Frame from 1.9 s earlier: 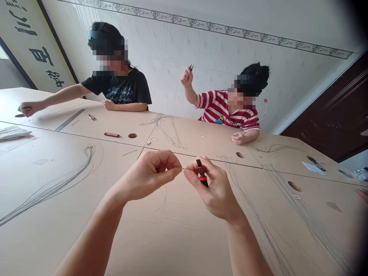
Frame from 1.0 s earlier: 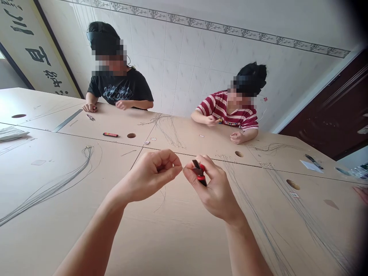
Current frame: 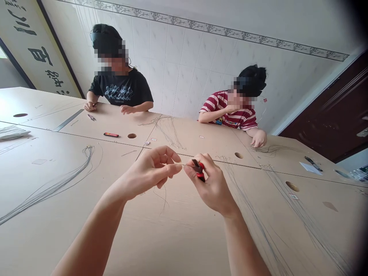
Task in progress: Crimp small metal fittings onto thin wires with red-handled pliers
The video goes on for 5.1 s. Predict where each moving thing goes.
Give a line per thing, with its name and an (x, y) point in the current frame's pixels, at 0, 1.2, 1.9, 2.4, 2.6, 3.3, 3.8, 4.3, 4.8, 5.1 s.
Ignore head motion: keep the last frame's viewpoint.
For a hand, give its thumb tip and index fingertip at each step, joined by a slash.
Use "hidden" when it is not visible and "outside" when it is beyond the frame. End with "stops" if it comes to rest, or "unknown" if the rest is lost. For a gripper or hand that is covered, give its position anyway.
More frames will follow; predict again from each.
red-and-black-handled pliers: (200, 171) (208, 173) (210, 172) (209, 172) (205, 173) (201, 176) (208, 172) (206, 175) stops
left hand: (182, 165)/(177, 168) (179, 170)/(177, 177) (181, 166)/(184, 164) (182, 166)/(183, 171) (182, 167)/(181, 174) (183, 164)/(180, 174) (189, 171)/(187, 170) (182, 164)/(181, 171) stops
right hand: (188, 168)/(191, 174) (189, 168)/(196, 179) (191, 166)/(196, 178) (191, 165)/(194, 176) (189, 167)/(194, 177) (194, 174)/(192, 179) (192, 168)/(197, 178) (191, 171)/(192, 176) (190, 171)/(192, 177) (191, 172)/(193, 179)

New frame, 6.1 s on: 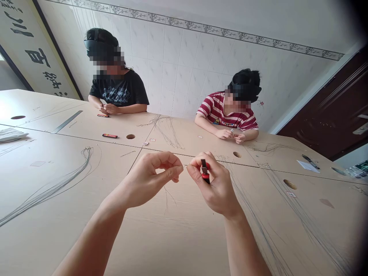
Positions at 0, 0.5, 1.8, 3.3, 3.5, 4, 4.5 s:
red-and-black-handled pliers: (205, 173) (206, 174) (195, 175) (198, 173) stops
left hand: (181, 168)/(181, 176) (181, 163)/(181, 170) (175, 166)/(169, 179) (174, 167)/(173, 177) (172, 170)/(174, 177) (176, 170)/(174, 177) (179, 168)/(176, 175)
right hand: (191, 168)/(195, 175) (190, 169)/(194, 176) (184, 173)/(185, 178) (182, 170)/(190, 181) (182, 170)/(188, 181) (182, 170)/(190, 180) (184, 170)/(192, 180)

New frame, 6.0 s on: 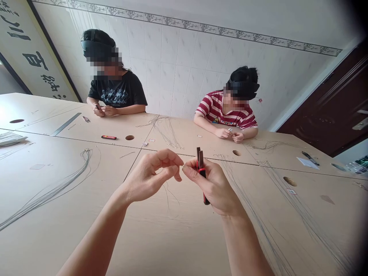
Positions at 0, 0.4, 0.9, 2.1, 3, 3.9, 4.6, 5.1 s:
left hand: (177, 166)/(182, 168) (176, 168)/(180, 171) (177, 167)/(178, 173) (172, 169)/(173, 176) (174, 171)/(174, 176) (175, 170)/(175, 174) (171, 164)/(178, 168) (172, 164)/(173, 171)

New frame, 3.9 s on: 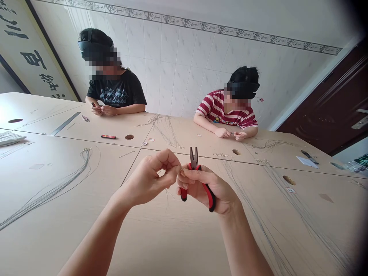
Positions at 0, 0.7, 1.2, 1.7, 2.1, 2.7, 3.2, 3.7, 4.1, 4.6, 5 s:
red-and-black-handled pliers: (195, 175) (196, 169) (194, 172) (194, 172) (193, 172) (193, 170) (195, 170) (200, 168) (201, 167) (198, 169) (202, 167)
thin metal wire: (167, 189) (164, 184) (165, 186) (165, 187) (166, 188) (165, 187) (164, 186) (166, 186) (167, 157) (160, 157) (166, 178)
left hand: (175, 169)/(175, 174) (170, 163)/(178, 167) (172, 163)/(173, 171) (170, 163)/(175, 171) (173, 164)/(171, 173) (173, 162)/(171, 171) (176, 159)/(174, 172) (167, 148)/(179, 185) (126, 143)/(153, 175) (97, 119)/(111, 109) (185, 146)/(186, 161)
right hand: (183, 170)/(192, 180) (181, 164)/(185, 175) (183, 168)/(188, 177) (183, 169)/(187, 176) (183, 170)/(185, 177) (180, 167)/(184, 172) (183, 167)/(186, 173) (192, 167)/(190, 169) (194, 167)/(192, 169) (191, 168)/(189, 170) (193, 165)/(192, 168)

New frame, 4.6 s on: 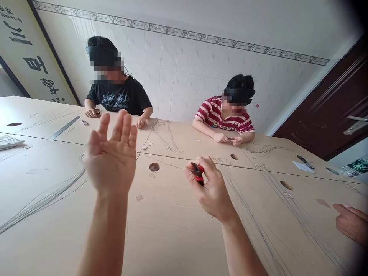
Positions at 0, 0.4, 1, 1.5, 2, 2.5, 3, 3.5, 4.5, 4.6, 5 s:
red-and-black-handled pliers: (198, 174) (202, 173) (201, 172) (201, 170) (202, 171) (197, 166) (197, 166) (198, 166) (203, 164) (203, 164) (191, 169)
thin metal wire: (161, 163) (166, 183) (167, 184) (166, 186) (169, 157) (183, 159) (189, 157) (193, 158) (186, 152) (187, 153) (174, 158)
left hand: (103, 127)/(116, 117) (185, 152)/(186, 167) (183, 162)/(181, 171) (184, 161)/(180, 169) (174, 154)/(170, 162) (183, 155)/(181, 166) (189, 157)/(188, 167) (191, 161)/(191, 167) (172, 145)/(172, 159) (168, 143)/(165, 159) (164, 140)/(158, 154)
right hand: (190, 173)/(189, 176) (193, 170)/(191, 173) (191, 168)/(192, 172) (189, 166)/(191, 171) (195, 167)/(195, 160) (192, 173)/(193, 172) (192, 173)/(196, 174) (191, 169)/(198, 176) (196, 167)/(193, 169) (197, 167)/(193, 169) (188, 173)/(186, 175)

